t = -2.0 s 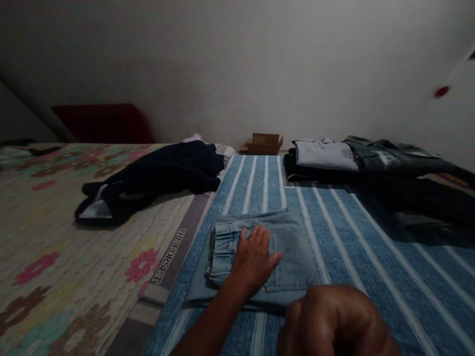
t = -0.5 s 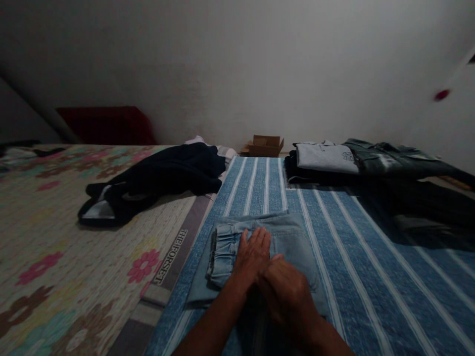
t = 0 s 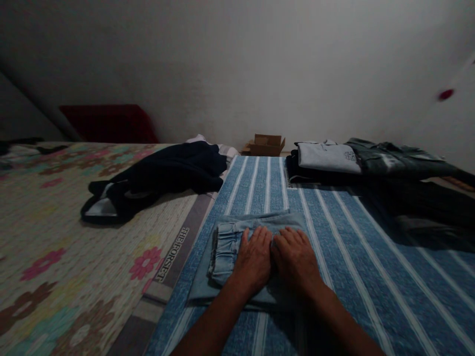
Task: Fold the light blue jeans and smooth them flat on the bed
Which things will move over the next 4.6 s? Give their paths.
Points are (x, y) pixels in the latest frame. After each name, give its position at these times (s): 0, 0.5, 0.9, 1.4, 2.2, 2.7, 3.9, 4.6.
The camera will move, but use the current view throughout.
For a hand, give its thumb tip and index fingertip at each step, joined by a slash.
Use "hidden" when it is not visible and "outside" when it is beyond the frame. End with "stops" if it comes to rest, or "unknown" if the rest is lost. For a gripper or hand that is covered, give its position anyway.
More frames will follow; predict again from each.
left hand: (272, 251)/(272, 235) (278, 253)/(273, 234) (271, 252)/(272, 235) (272, 252)/(272, 235) (271, 253)/(271, 234) (272, 258)/(266, 236) stops
right hand: (277, 245)/(273, 243) (275, 242)/(280, 229) (275, 244)/(269, 233) (275, 245)/(268, 234) stops

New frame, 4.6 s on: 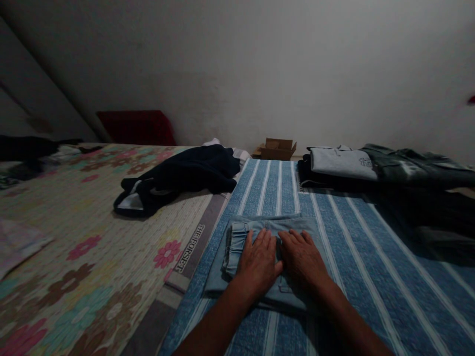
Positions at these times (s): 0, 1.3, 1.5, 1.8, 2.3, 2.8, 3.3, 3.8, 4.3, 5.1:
right hand: (286, 247)/(277, 236) (285, 248)/(277, 238) (284, 247)/(277, 239) (284, 248)/(277, 239) (284, 247)/(277, 240) (284, 247)/(277, 240) (283, 248)/(277, 241) (284, 248)/(277, 240) (284, 247)/(277, 240) (274, 245)/(266, 230)

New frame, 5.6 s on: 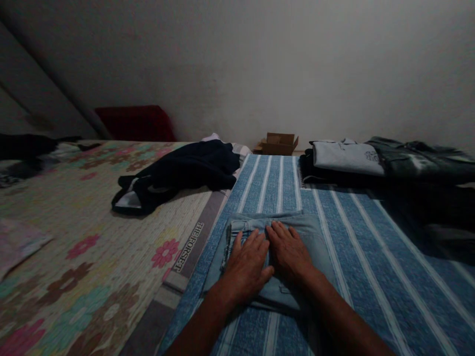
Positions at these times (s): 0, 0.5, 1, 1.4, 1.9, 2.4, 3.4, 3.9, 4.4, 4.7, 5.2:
left hand: (273, 266)/(271, 242) (271, 221)/(270, 220) (268, 219)/(268, 220) (268, 220)/(267, 221) (268, 219)/(269, 220) (267, 220)/(268, 221) (263, 220)/(262, 221) (259, 220)/(258, 221) (259, 223)/(253, 225) (259, 223)/(254, 225) (262, 243)/(261, 227)

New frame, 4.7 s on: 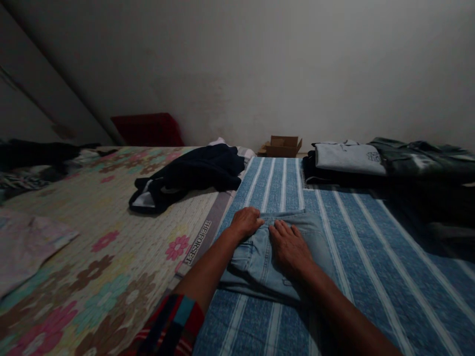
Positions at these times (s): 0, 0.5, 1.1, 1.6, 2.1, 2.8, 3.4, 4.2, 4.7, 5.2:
left hand: (263, 221)/(258, 223) (265, 239)/(265, 224) (270, 250)/(262, 227) (268, 250)/(263, 227) (265, 249)/(262, 226) (263, 247)/(262, 226) stops

